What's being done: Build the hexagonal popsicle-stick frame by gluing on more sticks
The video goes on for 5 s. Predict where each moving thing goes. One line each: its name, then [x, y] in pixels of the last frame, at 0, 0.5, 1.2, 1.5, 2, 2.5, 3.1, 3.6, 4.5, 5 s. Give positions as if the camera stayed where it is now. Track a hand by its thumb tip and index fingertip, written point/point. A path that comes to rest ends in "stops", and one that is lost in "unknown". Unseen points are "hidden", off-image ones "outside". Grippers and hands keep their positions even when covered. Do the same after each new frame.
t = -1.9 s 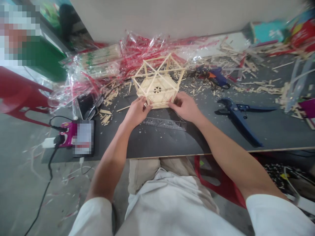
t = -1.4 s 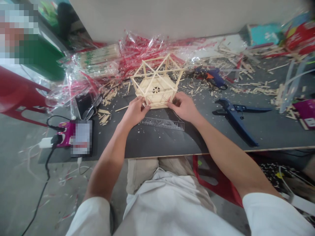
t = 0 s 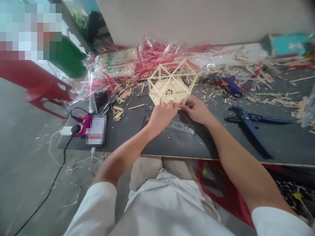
blue hot glue gun: [229, 83] [229, 83] [233, 82] [256, 75] [237, 87] [219, 96] [217, 96] [218, 95] [219, 98] [219, 99]
short wooden stick: [176, 106] [181, 115] [174, 110] [172, 109] [171, 109] [175, 111] [175, 110] [175, 109] [175, 105] [176, 105]
left hand: [167, 109]/[171, 107] [177, 115]/[180, 114] [177, 112]/[176, 112] [177, 110]/[175, 110] [175, 110]/[174, 110] [179, 112]/[178, 112] [178, 112]/[178, 111] [178, 111]/[178, 111] [175, 101]/[169, 104] [174, 100]/[170, 105]
right hand: [178, 106]/[180, 105] [217, 92]/[225, 84] [228, 97]/[236, 83] [231, 88]/[242, 76] [218, 97]/[226, 96] [205, 106]/[211, 106] [205, 107]/[211, 107] [204, 105]/[210, 107] [202, 107]/[209, 109] [202, 107]/[208, 109]

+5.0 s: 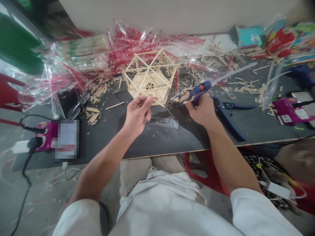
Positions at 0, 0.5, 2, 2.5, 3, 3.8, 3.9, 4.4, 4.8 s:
blue hot glue gun: [198, 92] hidden hidden [207, 85] stops
short wooden stick: [157, 102] [164, 113] [163, 116] [166, 121] [165, 113] [161, 106] [161, 106] [155, 104] [148, 106]
red and clear plastic wrapper: hidden [233, 63] [179, 38] hidden hidden [80, 76] stops
left hand: [154, 96]/[151, 102] [167, 109]/[160, 110] [169, 118]/[161, 119] [172, 120]/[164, 119] [171, 118]/[165, 118] [165, 108]/[159, 109] [165, 109]/[159, 109] [159, 110]/[154, 108] [140, 108]/[136, 103]

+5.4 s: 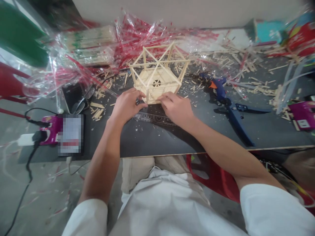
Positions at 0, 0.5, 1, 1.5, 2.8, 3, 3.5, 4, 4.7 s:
short wooden stick: [154, 102] [154, 102] [158, 101] [165, 101] [167, 100] [166, 99] [166, 99] [159, 101] [160, 101]
left hand: [145, 106]/[144, 99] [146, 105]/[144, 99] [156, 104]/[155, 101] [156, 101]/[155, 99] [161, 100]/[161, 97] [161, 100]/[161, 97] [164, 100]/[161, 98] [148, 105]/[143, 97] [149, 105]/[145, 99]
right hand: [164, 101]/[158, 101] [164, 100]/[158, 99] [164, 100]/[158, 99] [176, 100]/[174, 101] [170, 100]/[172, 99] [170, 100]/[172, 99] [168, 100]/[171, 99] [166, 102]/[170, 96] [169, 101]/[171, 97]

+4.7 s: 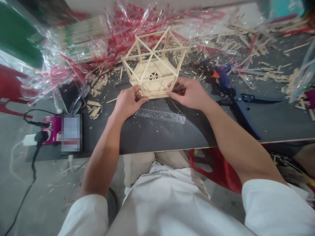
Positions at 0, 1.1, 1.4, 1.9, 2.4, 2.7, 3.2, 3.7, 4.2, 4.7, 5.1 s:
hexagonal wooden stick frame: [155, 66] [154, 65] [155, 65] [153, 60] [153, 58] [152, 59] [152, 58] [152, 59] [155, 64] [160, 65] [159, 66]
short wooden stick: [157, 96] [157, 96] [157, 95] [158, 84] [158, 82] [158, 83] [160, 83] [160, 83] [160, 92] hidden hidden
left hand: [147, 100]/[142, 95] [145, 100]/[141, 97] [145, 97]/[142, 96] [142, 82]/[139, 85] [140, 80]/[139, 83] [140, 80]/[139, 83] [145, 84]/[142, 90] [144, 83]/[142, 90] [147, 89]/[147, 92] [151, 92]/[151, 94] [152, 94]/[151, 93]
right hand: [166, 96]/[169, 91] [169, 99]/[172, 94] [167, 96]/[172, 94] [173, 85]/[172, 76] [176, 81]/[172, 71] [177, 81]/[172, 72] [179, 83]/[174, 70] [178, 82]/[174, 71] [170, 88]/[171, 73] [159, 92]/[155, 88] [160, 92]/[158, 94]

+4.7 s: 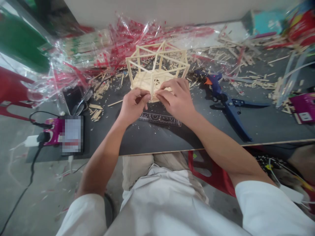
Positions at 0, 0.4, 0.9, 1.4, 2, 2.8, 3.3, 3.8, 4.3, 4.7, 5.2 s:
left hand: [150, 96]/[150, 98] [151, 98]/[150, 97] [147, 101]/[149, 102] [150, 105]/[150, 103] [154, 105]/[152, 100] [148, 108]/[150, 98] [143, 102]/[142, 102] [145, 103]/[147, 106] [149, 106]/[147, 106] [152, 106]/[148, 104] [153, 106]/[147, 104]
right hand: [157, 96]/[153, 93] [158, 96]/[156, 98] [157, 103]/[153, 103] [157, 100]/[155, 102] [158, 101]/[155, 102] [158, 101]/[155, 102] [161, 102]/[162, 102] [154, 104]/[155, 105] [154, 103]/[155, 105] [158, 101]/[158, 103] [166, 100]/[167, 103]

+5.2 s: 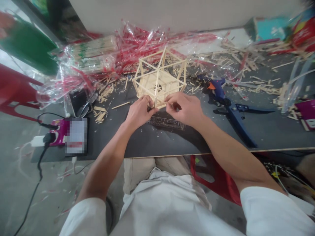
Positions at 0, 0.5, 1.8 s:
left hand: [156, 110]/[150, 107] [156, 109]/[149, 108] [151, 109]/[144, 107]
right hand: [170, 104]/[170, 107] [196, 75]/[198, 76] [177, 83]/[179, 71]

